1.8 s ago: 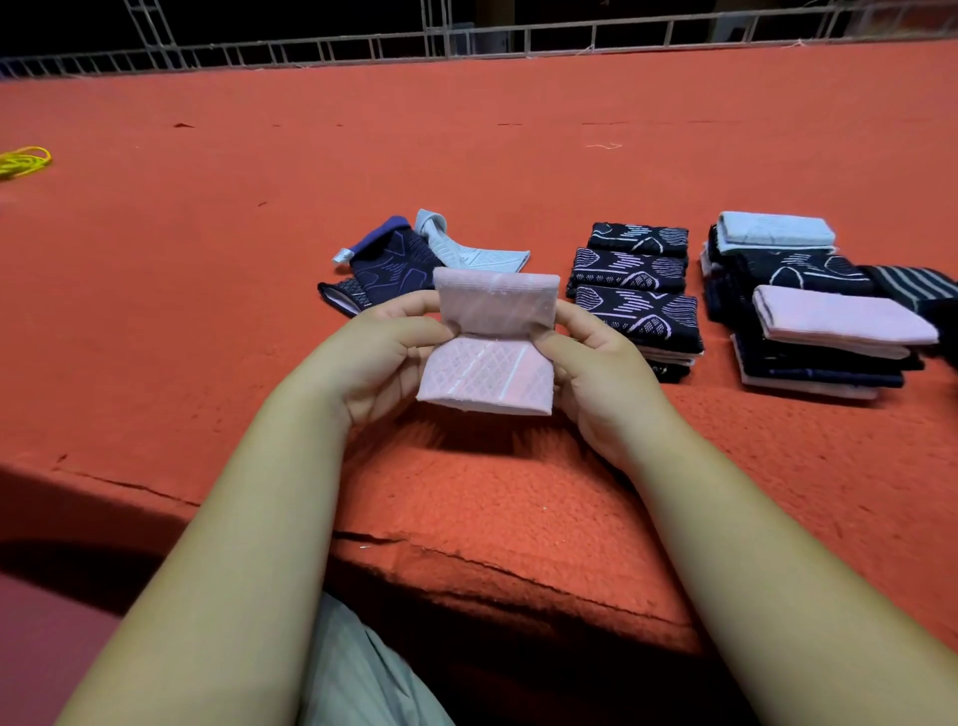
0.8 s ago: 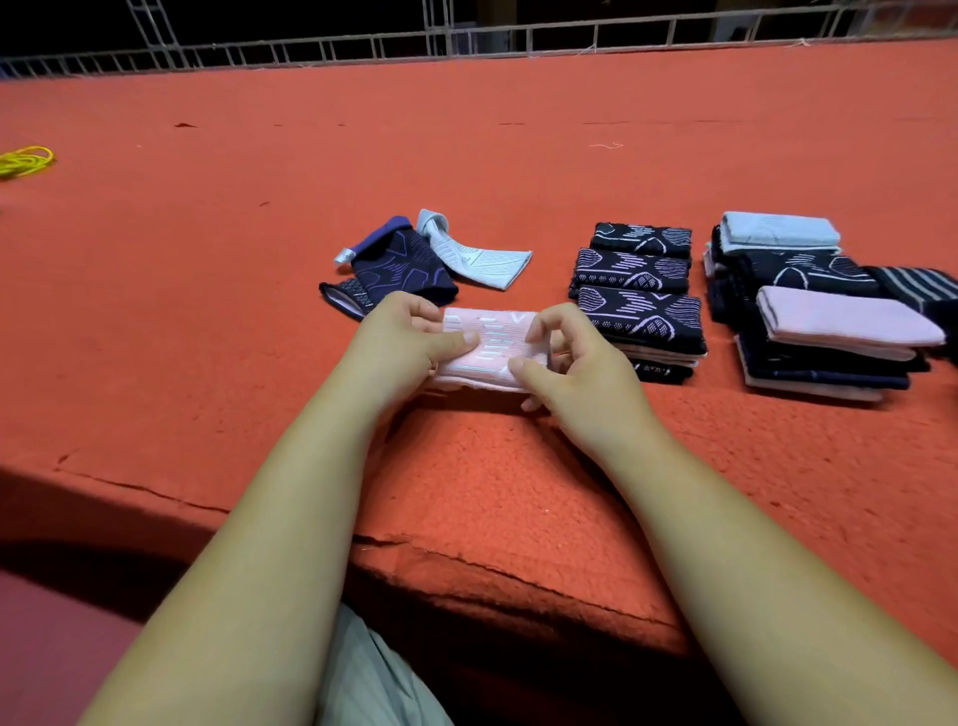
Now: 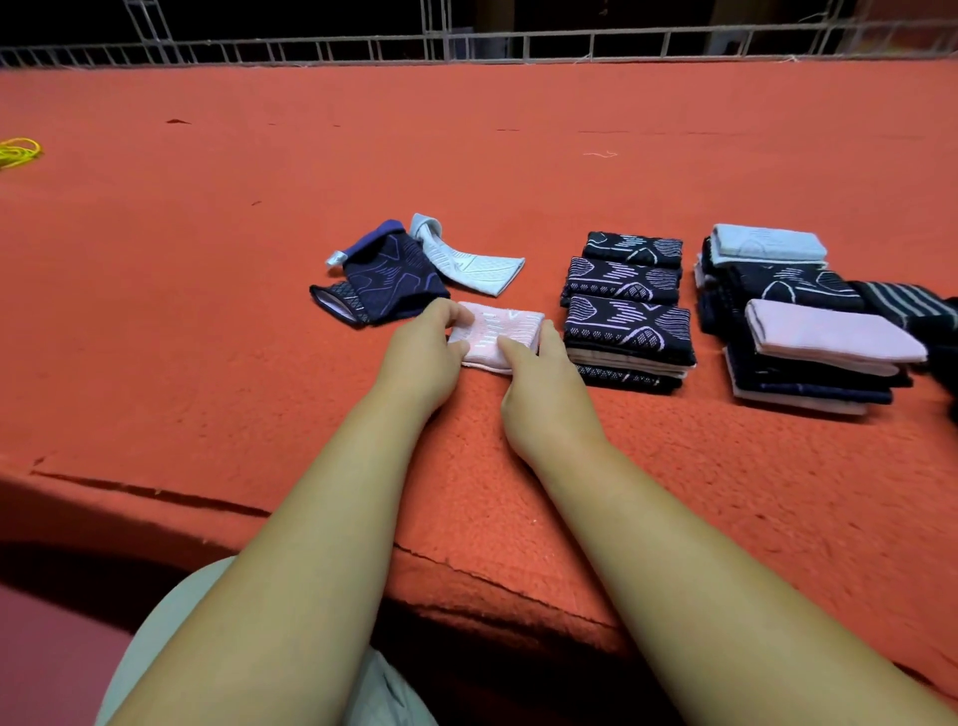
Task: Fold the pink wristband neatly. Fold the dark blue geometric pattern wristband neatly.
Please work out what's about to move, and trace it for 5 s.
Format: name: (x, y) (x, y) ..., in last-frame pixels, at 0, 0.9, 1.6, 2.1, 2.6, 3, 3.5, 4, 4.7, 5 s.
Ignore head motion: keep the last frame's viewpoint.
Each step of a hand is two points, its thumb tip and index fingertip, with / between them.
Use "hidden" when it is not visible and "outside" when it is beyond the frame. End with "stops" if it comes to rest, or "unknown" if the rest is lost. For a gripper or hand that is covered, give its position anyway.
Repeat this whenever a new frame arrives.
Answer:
dark blue geometric pattern wristband: (391, 269) (391, 269) (391, 269) (431, 238) (572, 314) (707, 437) (696, 454) (692, 458) (687, 437) (700, 437)
left hand: (461, 346)/(469, 321) (444, 350)/(457, 328) (388, 331)/(399, 305) (394, 251)/(415, 204) (511, 209)/(528, 228) (619, 520)/(637, 420) (609, 468)/(605, 454) (617, 492)/(620, 460) (616, 417)/(628, 408) (617, 420)/(649, 415)
right hand: (519, 387)/(503, 342) (519, 376)/(497, 360) (483, 335)/(465, 334) (482, 336)/(498, 285) (612, 297)/(595, 289) (747, 402)/(729, 404) (735, 453)/(772, 475) (740, 503)/(757, 503) (733, 459)/(740, 445) (781, 461)/(755, 434)

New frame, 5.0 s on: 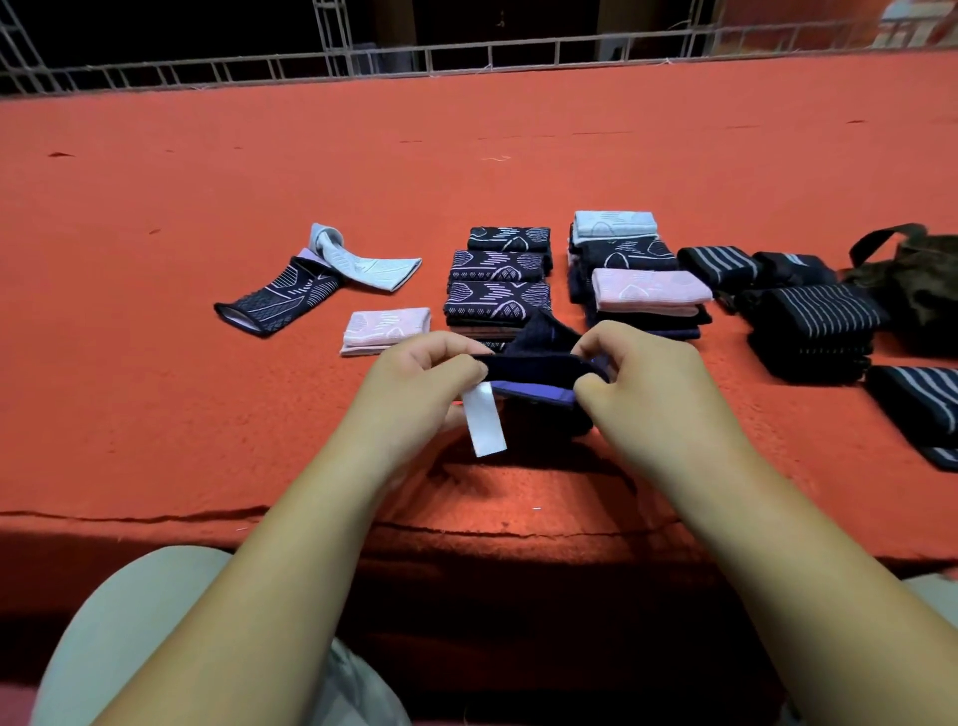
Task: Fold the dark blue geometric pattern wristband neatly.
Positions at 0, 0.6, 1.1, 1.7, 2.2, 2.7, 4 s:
dark blue geometric pattern wristband: (534, 374) (536, 361) (556, 417) (534, 424) (543, 450) (535, 432) (528, 400)
left hand: (471, 371)/(492, 362) (489, 323)/(489, 342) (499, 353)/(511, 345) (479, 387)/(488, 361) (469, 387)/(498, 383) (506, 402)/(505, 364) (493, 420)/(496, 395)
right hand: (592, 382)/(573, 365) (554, 369)/(545, 359) (573, 337)/(554, 346) (576, 392)/(562, 372) (603, 389)/(568, 387) (563, 404)/(552, 364) (569, 401)/(555, 361)

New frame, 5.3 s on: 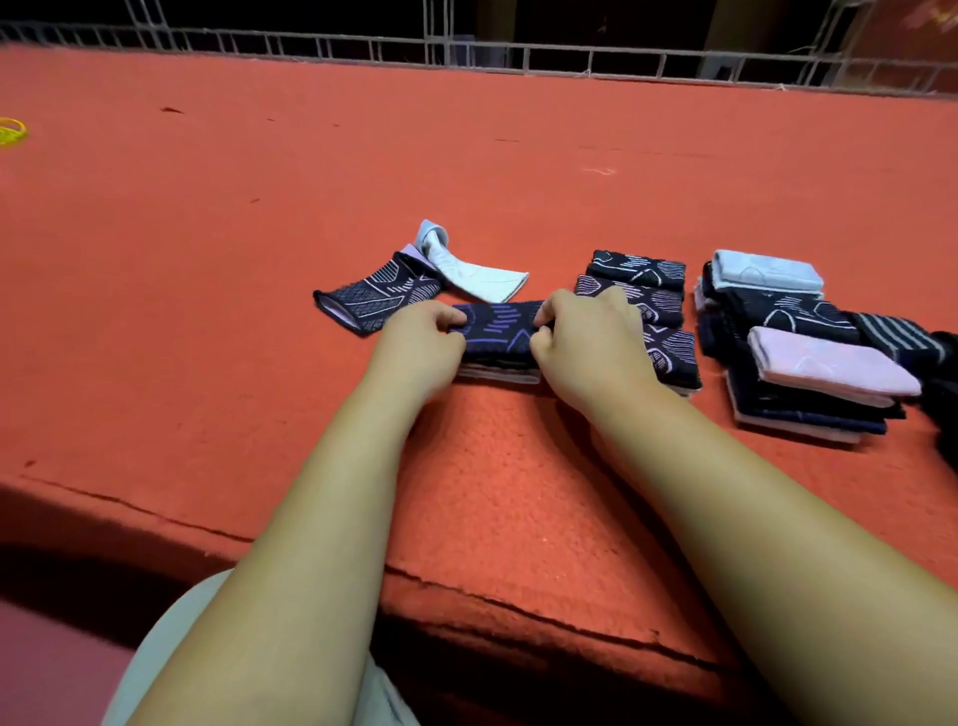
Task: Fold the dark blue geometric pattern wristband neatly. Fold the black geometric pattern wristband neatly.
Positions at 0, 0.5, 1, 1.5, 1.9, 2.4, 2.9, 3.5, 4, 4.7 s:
black geometric pattern wristband: (380, 290) (380, 290) (380, 290) (383, 292) (399, 411) (397, 394) (426, 380) (661, 510) (662, 513) (652, 497)
left hand: (456, 340)/(468, 318) (431, 328)/(443, 324) (387, 344)/(382, 342) (379, 346)/(379, 344) (447, 385)/(427, 418) (384, 344)/(388, 328) (361, 302)/(365, 307) (612, 416)/(617, 412) (649, 414)/(671, 380) (646, 367)/(648, 381)
right hand: (550, 327)/(546, 321) (504, 328)/(500, 331) (464, 370)/(456, 374) (477, 368)/(464, 374) (485, 364)/(470, 371) (436, 387)/(464, 400) (477, 377)/(484, 394) (753, 498)/(773, 510) (667, 434)/(688, 462) (666, 440)/(679, 432)

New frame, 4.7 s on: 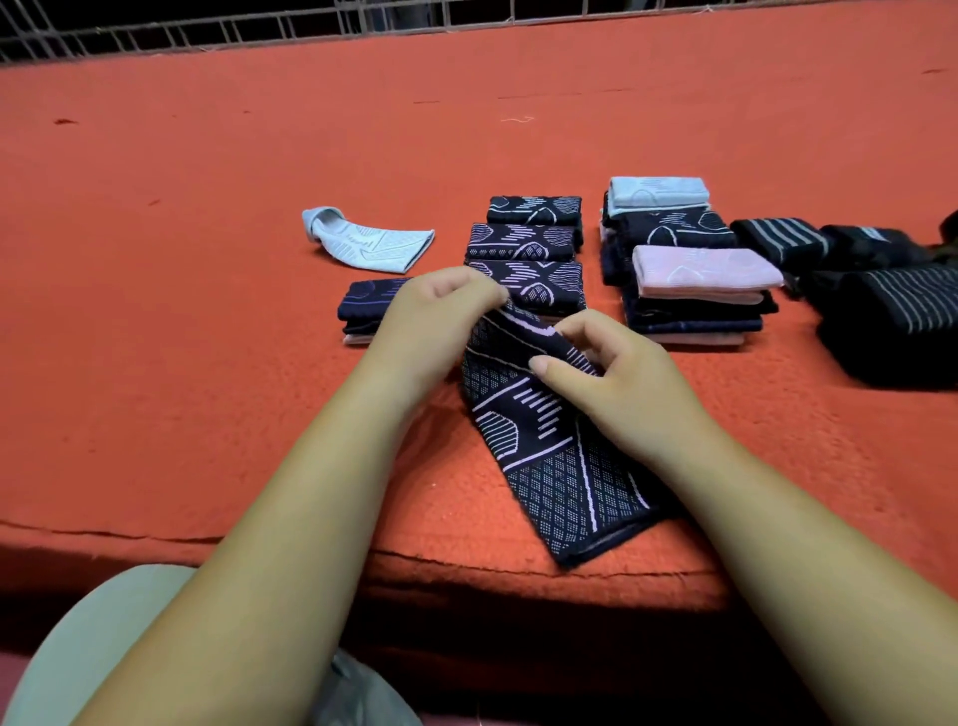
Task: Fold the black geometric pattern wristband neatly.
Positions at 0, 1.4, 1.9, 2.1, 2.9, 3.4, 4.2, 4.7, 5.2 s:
black geometric pattern wristband: (549, 427) (560, 373) (556, 378) (563, 394) (560, 398) (554, 382) (551, 359) (550, 358) (518, 328)
left hand: (503, 298)/(509, 311) (514, 311)/(518, 304) (501, 331)/(516, 303) (499, 343)/(519, 315) (540, 372)/(529, 329) (525, 359)/(527, 324) (486, 328)/(522, 315) (523, 360)/(533, 339) (490, 320)/(477, 313)
right hand: (537, 367)/(550, 357) (589, 319)/(578, 325) (607, 332)/(586, 310) (606, 337)/(580, 304) (586, 363)/(593, 301) (578, 352)/(566, 335) (614, 351)/(581, 329) (584, 360)/(593, 304) (549, 334)/(568, 307)

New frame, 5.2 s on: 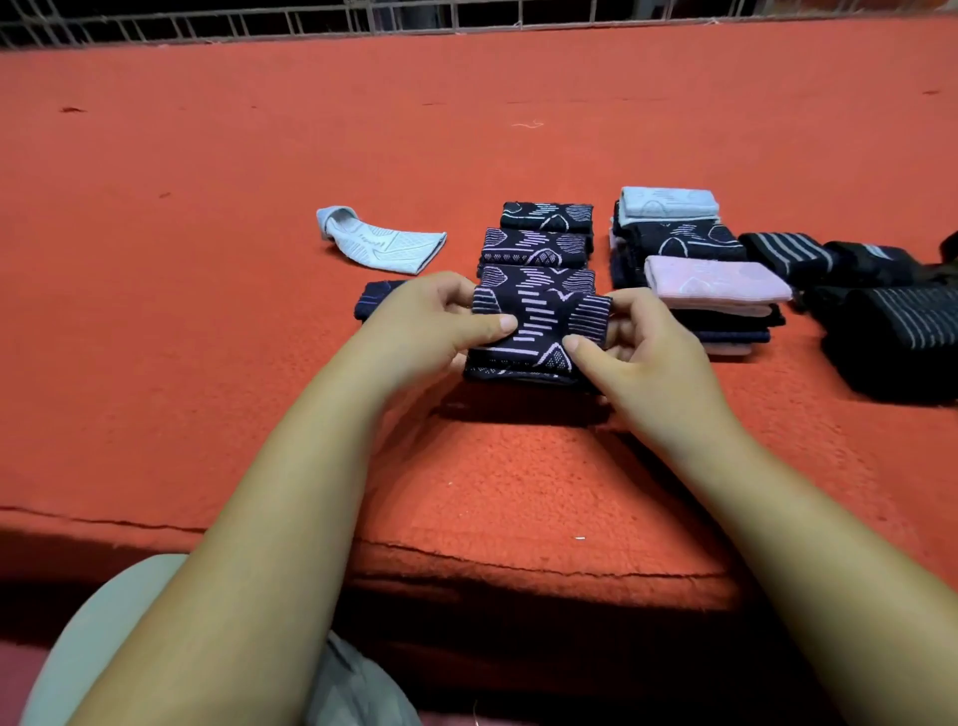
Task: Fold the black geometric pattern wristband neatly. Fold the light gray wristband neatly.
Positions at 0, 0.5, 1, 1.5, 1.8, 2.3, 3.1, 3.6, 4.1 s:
black geometric pattern wristband: (536, 332) (415, 242) (406, 289) (404, 281) stops
light gray wristband: (382, 245) (382, 245) (382, 245) (382, 245) (363, 240) (370, 219) (562, 374) (623, 424) (593, 423)
left hand: (508, 324)/(494, 317) (367, 244)/(343, 230) (370, 289)/(364, 295) (295, 294)/(309, 301) (294, 300)/(307, 306) (287, 267)/(289, 257) (524, 303)/(527, 288) (527, 298)/(559, 301) (523, 327)/(537, 316)
right hand: (566, 339)/(584, 313) (460, 228)/(476, 206) (439, 276)/(447, 263) (359, 243)/(378, 260) (366, 281)/(362, 263) (365, 179)/(357, 190) (578, 308)/(583, 348) (629, 347)/(604, 350) (598, 345)/(597, 358)

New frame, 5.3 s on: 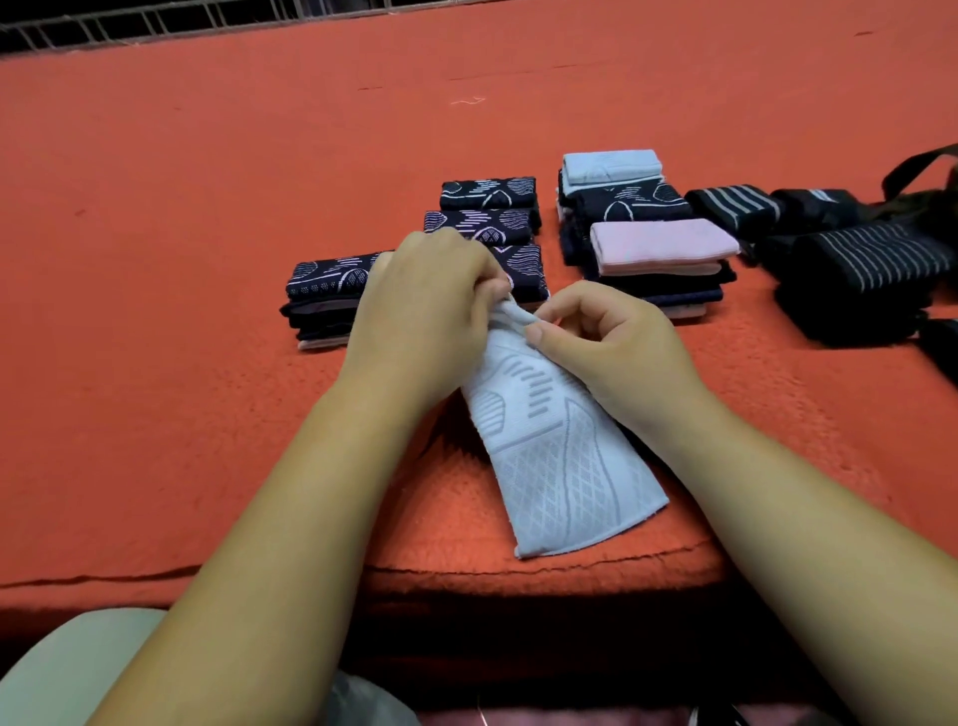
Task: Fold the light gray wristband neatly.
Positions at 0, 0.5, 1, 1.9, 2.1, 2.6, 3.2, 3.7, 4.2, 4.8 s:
light gray wristband: (554, 424) (548, 400) (559, 384) (534, 385) (535, 384) (533, 377) (528, 346) (526, 330) (527, 338) (480, 317)
left hand: (492, 280)/(495, 291) (512, 254)/(519, 265) (497, 277)/(496, 259) (472, 329)/(484, 307) (451, 320)/(485, 313) (505, 353)/(493, 315) (490, 343)/(491, 323) (474, 329)/(489, 293) (495, 336)/(497, 331) (459, 312)/(413, 300)
right hand: (533, 333)/(541, 335) (543, 308)/(528, 302) (588, 272)/(568, 282) (578, 323)/(547, 304) (591, 312)/(564, 309) (548, 336)/(553, 285) (547, 324)/(540, 299) (563, 306)/(549, 270) (573, 302)/(551, 298) (521, 323)/(543, 303)

